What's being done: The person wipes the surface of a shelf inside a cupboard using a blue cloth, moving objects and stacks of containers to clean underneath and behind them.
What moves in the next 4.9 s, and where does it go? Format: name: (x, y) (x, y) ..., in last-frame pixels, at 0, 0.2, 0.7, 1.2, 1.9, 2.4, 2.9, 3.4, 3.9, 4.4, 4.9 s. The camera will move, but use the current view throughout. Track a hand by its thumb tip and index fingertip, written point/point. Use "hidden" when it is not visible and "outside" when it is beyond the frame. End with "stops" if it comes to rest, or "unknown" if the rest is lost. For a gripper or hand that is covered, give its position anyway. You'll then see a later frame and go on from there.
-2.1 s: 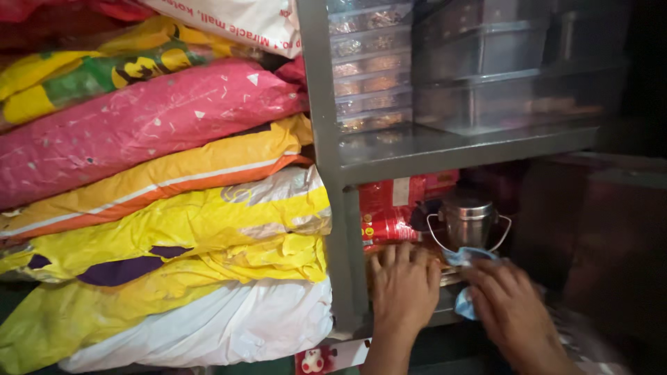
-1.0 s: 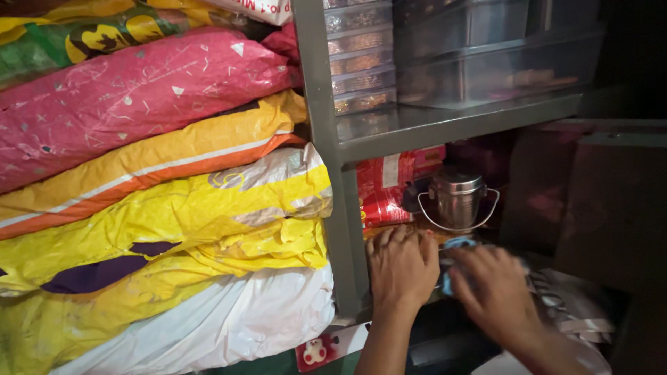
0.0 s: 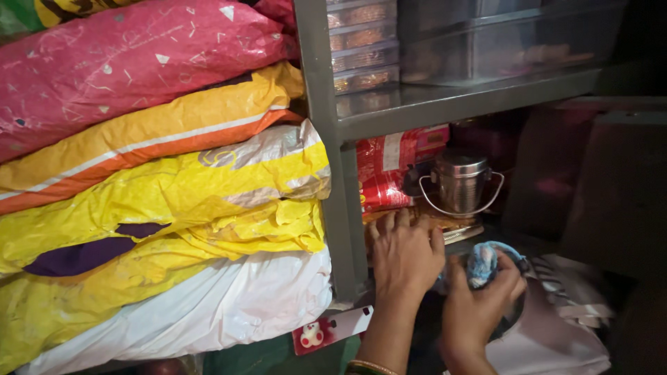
blue cloth: (488, 262) (481, 271) (447, 280) (434, 294) (438, 294) (441, 295) (440, 287) (487, 246) (431, 209) (435, 215) (413, 222)
left hand: (438, 229)/(422, 221) (436, 230)/(421, 219) (435, 231)/(421, 215) (437, 228)/(430, 220) (436, 230)/(433, 224) (433, 231)/(429, 219) (429, 232)/(426, 225) (431, 233)/(427, 222) (425, 230)/(420, 220) (426, 223)/(422, 228) (422, 207)/(415, 198)
right hand: (454, 261)/(492, 253) (470, 260)/(498, 260) (480, 256)/(440, 243) (473, 273)/(412, 259) (435, 288)/(403, 276) (499, 266)/(448, 253) (484, 259)/(451, 244) (473, 225)/(492, 229) (426, 227)/(421, 211) (433, 275)/(433, 243) (401, 276)/(404, 243)

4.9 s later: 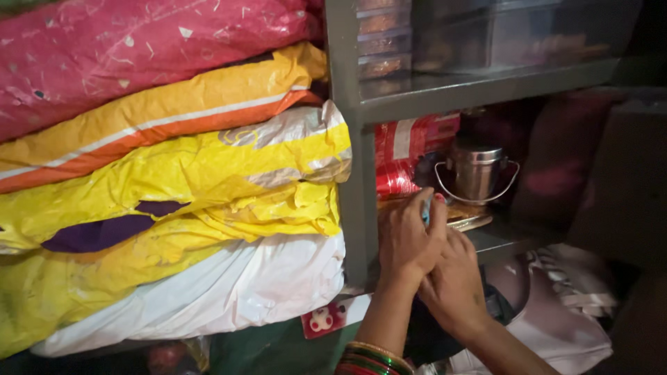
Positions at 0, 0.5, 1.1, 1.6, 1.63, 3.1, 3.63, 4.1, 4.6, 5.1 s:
blue cloth: (427, 215) (423, 216) (427, 218) (444, 204) (445, 204) (485, 194) (495, 210) (529, 158) (546, 142) (538, 171)
left hand: (438, 199)/(430, 190) (434, 201)/(429, 190) (437, 203)/(433, 192) (440, 207)/(437, 192) (441, 207)/(437, 193) (482, 236)/(455, 213) (480, 233)/(454, 208) (480, 228)/(458, 197) (481, 235)/(461, 191) (479, 235)/(468, 213)
right hand: (412, 268)/(416, 235) (404, 269)/(407, 237) (416, 274)/(412, 248) (442, 253)/(435, 224) (445, 250)/(437, 222) (522, 217)/(496, 195) (542, 223)/(510, 200) (582, 187)/(543, 157) (594, 169)/(547, 117) (602, 205)/(561, 173)

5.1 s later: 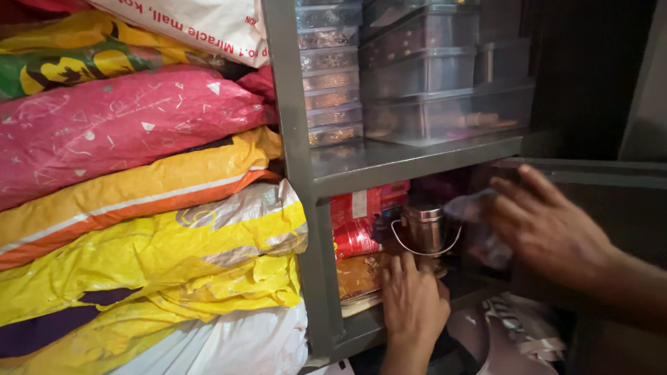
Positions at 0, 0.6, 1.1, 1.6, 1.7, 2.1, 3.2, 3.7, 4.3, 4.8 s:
blue cloth: (477, 221) (479, 254) (497, 237) (549, 180) (553, 166) (560, 154) (634, 179) (630, 168) (628, 168) (604, 164)
left hand: (437, 284)/(424, 263) (446, 276)/(423, 268) (453, 272)/(431, 254) (547, 208)/(538, 197) (556, 190)/(540, 185) (563, 169)/(558, 173) (649, 189)/(607, 149) (621, 176)/(587, 152) (638, 179)/(612, 149) (607, 166)/(585, 145)
right hand: (533, 249)/(496, 221) (522, 281)/(480, 251) (542, 254)/(494, 225) (595, 204)/(561, 167) (594, 200)/(580, 165) (589, 201)/(579, 175) (661, 227)/(630, 154) outside (665, 149)/outside outside

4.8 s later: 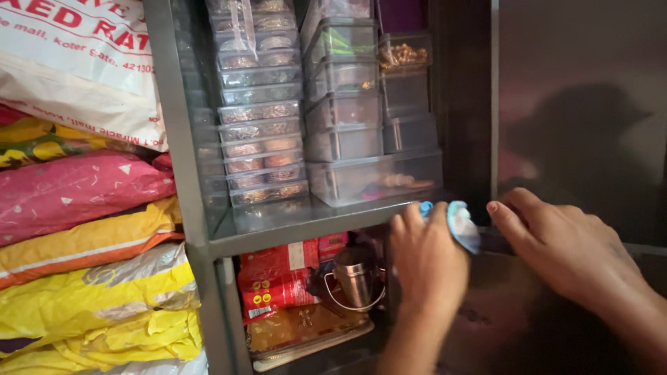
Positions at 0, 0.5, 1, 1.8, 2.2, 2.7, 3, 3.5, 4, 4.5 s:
blue cloth: (454, 223) (447, 213) (427, 184) (469, 199) (467, 193) (471, 193) (475, 184) (476, 184) (457, 180) (474, 171)
left hand: (454, 225)/(441, 205) (436, 212)/(438, 191) (414, 182)/(413, 174) (449, 213)/(445, 193) (440, 197)/(433, 184) (450, 193)/(446, 179) (452, 166)/(449, 157) (452, 181)/(454, 173) (453, 191)/(457, 178) (425, 209)/(417, 191)
right hand: (499, 209)/(516, 216) (497, 211)/(513, 221) (497, 213)/(515, 222) (498, 216)/(515, 216) (490, 218)/(497, 216) (488, 223)/(493, 208) (477, 221)/(482, 204) (480, 217)/(479, 203) (471, 196)/(457, 165) (442, 185)/(445, 181)

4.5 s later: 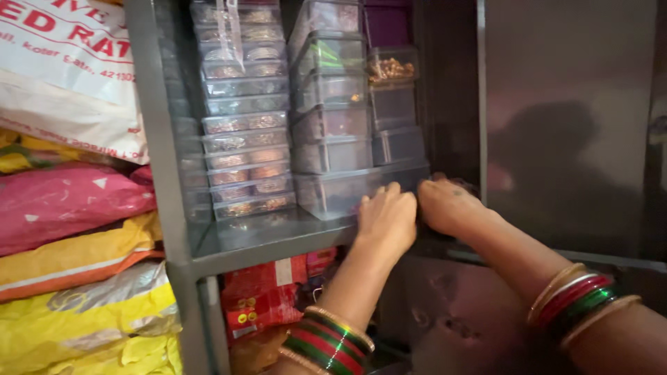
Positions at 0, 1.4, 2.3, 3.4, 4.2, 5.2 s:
blue cloth: (459, 189) (327, 221) hidden hidden hidden (336, 214)
left hand: (413, 227)/(404, 209) (296, 185)/(280, 208) (269, 169)/(257, 194) (247, 163)/(225, 174) (234, 159)/(231, 172) (264, 176)/(262, 201)
right hand: (429, 202)/(430, 199) (334, 232)/(332, 226) (255, 214)/(246, 204) (228, 226)/(220, 222) (229, 231)/(220, 219) (298, 239)/(284, 223)

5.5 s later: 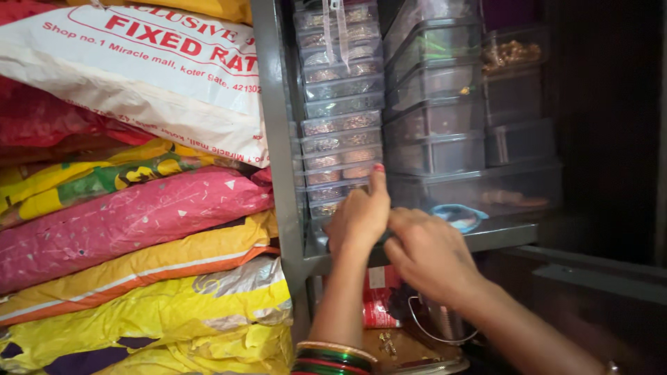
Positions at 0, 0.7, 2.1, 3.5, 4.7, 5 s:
blue cloth: (454, 218) (472, 231) (474, 235) hidden hidden hidden
left hand: (380, 169)/(372, 202) (384, 177)/(372, 209) (377, 164)/(367, 196) (327, 192)/(332, 157) (317, 191)/(308, 148) (315, 188)/(306, 146)
right hand: (395, 240)/(394, 228) (410, 259)/(398, 236) (402, 248)/(397, 229) (329, 241)/(316, 226) (346, 235)/(339, 223) (347, 239)/(339, 226)

